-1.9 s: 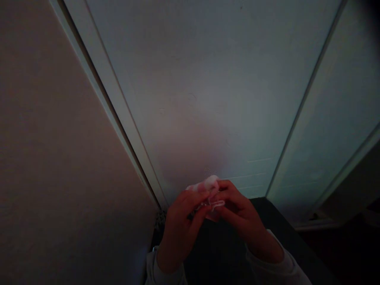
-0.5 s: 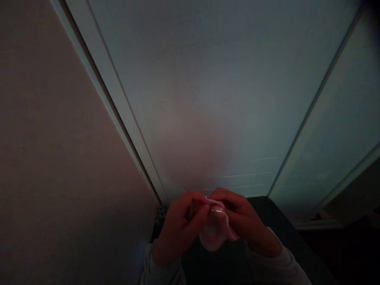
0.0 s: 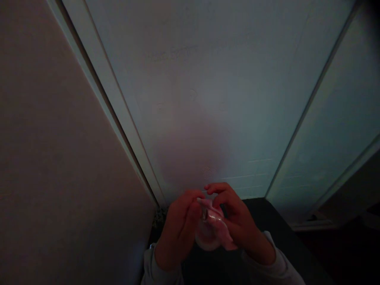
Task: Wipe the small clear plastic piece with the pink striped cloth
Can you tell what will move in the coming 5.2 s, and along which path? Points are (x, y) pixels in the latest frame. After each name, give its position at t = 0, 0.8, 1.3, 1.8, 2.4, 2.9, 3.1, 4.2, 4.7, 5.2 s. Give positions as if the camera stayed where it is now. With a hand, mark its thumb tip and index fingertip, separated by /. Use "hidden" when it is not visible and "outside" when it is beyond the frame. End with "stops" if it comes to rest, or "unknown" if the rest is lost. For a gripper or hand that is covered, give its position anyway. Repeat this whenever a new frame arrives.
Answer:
pink striped cloth: (216, 224) (208, 218) (206, 226) (211, 235) (209, 238) (211, 237) (212, 238) (208, 236) (206, 229) (205, 228)
small clear plastic piece: (207, 215) (199, 207) (204, 209) (206, 219) (205, 221) (203, 224) (200, 229) (200, 229) (200, 219) (202, 215)
left hand: (198, 203)/(208, 203) (189, 195)/(196, 187) (198, 216)/(198, 194) (202, 223)/(201, 221) (192, 237)/(203, 210) (201, 244)/(195, 226) (199, 260)/(190, 234) (180, 217)/(183, 232) (198, 218)/(202, 223) (198, 212)/(196, 216)
right hand: (209, 214)/(212, 211) (203, 210)/(196, 204) (208, 208)/(201, 205) (212, 218)/(210, 214) (211, 222)/(212, 217) (208, 225)/(208, 222) (206, 229)/(205, 226) (208, 230)/(207, 226) (204, 220)/(202, 220) (206, 215)/(205, 215)

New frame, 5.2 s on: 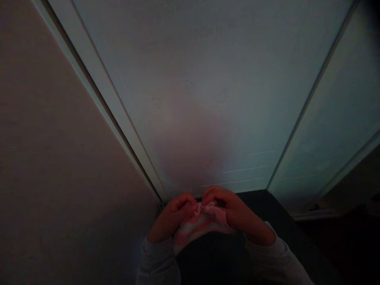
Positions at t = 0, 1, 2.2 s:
small clear plastic piece: (200, 209) (197, 208) (186, 212)
left hand: (196, 206)/(195, 210) (196, 203)/(200, 206) (180, 194)/(189, 208)

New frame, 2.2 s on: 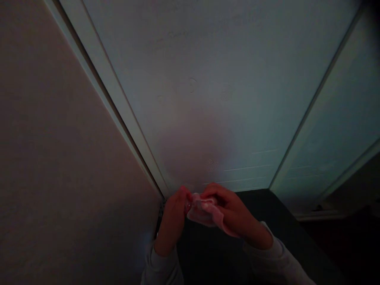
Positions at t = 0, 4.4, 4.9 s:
small clear plastic piece: (189, 206) hidden (200, 212)

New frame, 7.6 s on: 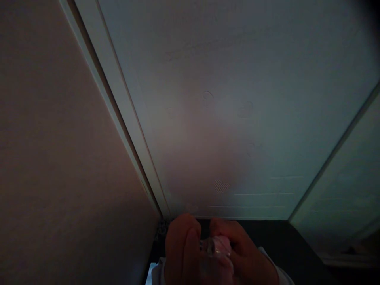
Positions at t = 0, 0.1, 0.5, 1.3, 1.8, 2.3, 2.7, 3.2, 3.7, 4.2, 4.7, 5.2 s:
pink striped cloth: (221, 260) (221, 260) (223, 261) (223, 229) (226, 251) (237, 276) outside outside outside outside outside outside
small clear plastic piece: (208, 247) (208, 249) (210, 248) (215, 229) (215, 235) (222, 262) outside outside outside (223, 281) (211, 271) (217, 278)
right hand: (209, 244)/(217, 256) (208, 245)/(217, 258) (210, 242)/(215, 254) (226, 230)/(220, 221) (226, 239)/(212, 234) (232, 262)/(226, 262) (225, 284)/outside outside outside outside (214, 273)/(205, 268) outside

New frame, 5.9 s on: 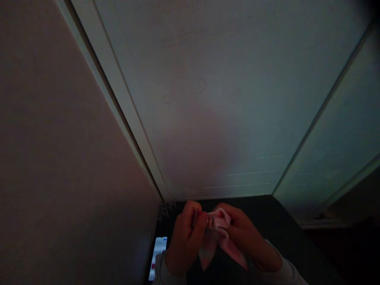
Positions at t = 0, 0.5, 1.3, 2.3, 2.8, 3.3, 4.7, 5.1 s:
pink striped cloth: (220, 237) (219, 237) (218, 240) (220, 230) (221, 235) (219, 226) (223, 223) (214, 205)
small clear plastic piece: (209, 222) (202, 221) (202, 219) (204, 215) (207, 226) (209, 218) (212, 205) (203, 193)
left hand: (202, 212)/(203, 221) (194, 207)/(197, 217) (194, 207)/(196, 218) (196, 208)/(199, 217) (204, 219)/(205, 222) (204, 211)/(204, 223) (209, 194)/(211, 202) (203, 186)/(202, 202)
right hand: (212, 225)/(214, 226) (219, 232)/(212, 223) (218, 224)/(215, 213) (223, 208)/(212, 206) (211, 228)/(210, 217) (217, 224)/(214, 220) (215, 209)/(217, 216) (212, 198)/(206, 198)

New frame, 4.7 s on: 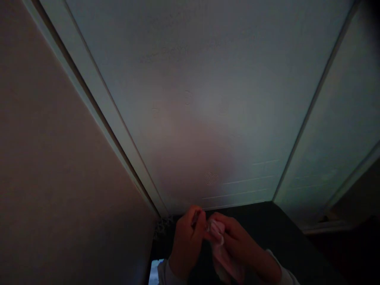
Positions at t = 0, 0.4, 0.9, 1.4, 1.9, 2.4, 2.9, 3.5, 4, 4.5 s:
pink striped cloth: (221, 247) (210, 225) (207, 228) (213, 242) (209, 229) (208, 221) (213, 219) (215, 227) (217, 228) (225, 220)
small clear plastic piece: (207, 226) (198, 211) (196, 217) (199, 225) (196, 215) (197, 212) (199, 214) (202, 213) stops
left hand: (204, 213)/(207, 221) (197, 203)/(197, 222) (196, 211)/(190, 224) (199, 215)/(193, 228) (188, 203)/(191, 204) (189, 203)/(189, 219) (194, 211)/(196, 208) (197, 220)/(200, 208) (200, 222)/(202, 208) (201, 226)/(199, 219)
right hand: (211, 230)/(214, 238) (207, 216)/(201, 216) (202, 219)/(201, 224) (202, 226)/(211, 237) (205, 220)/(205, 226) (207, 214)/(205, 218) (216, 216)/(207, 212) (216, 218)/(208, 212) (216, 213)/(214, 208) (222, 199)/(220, 200)

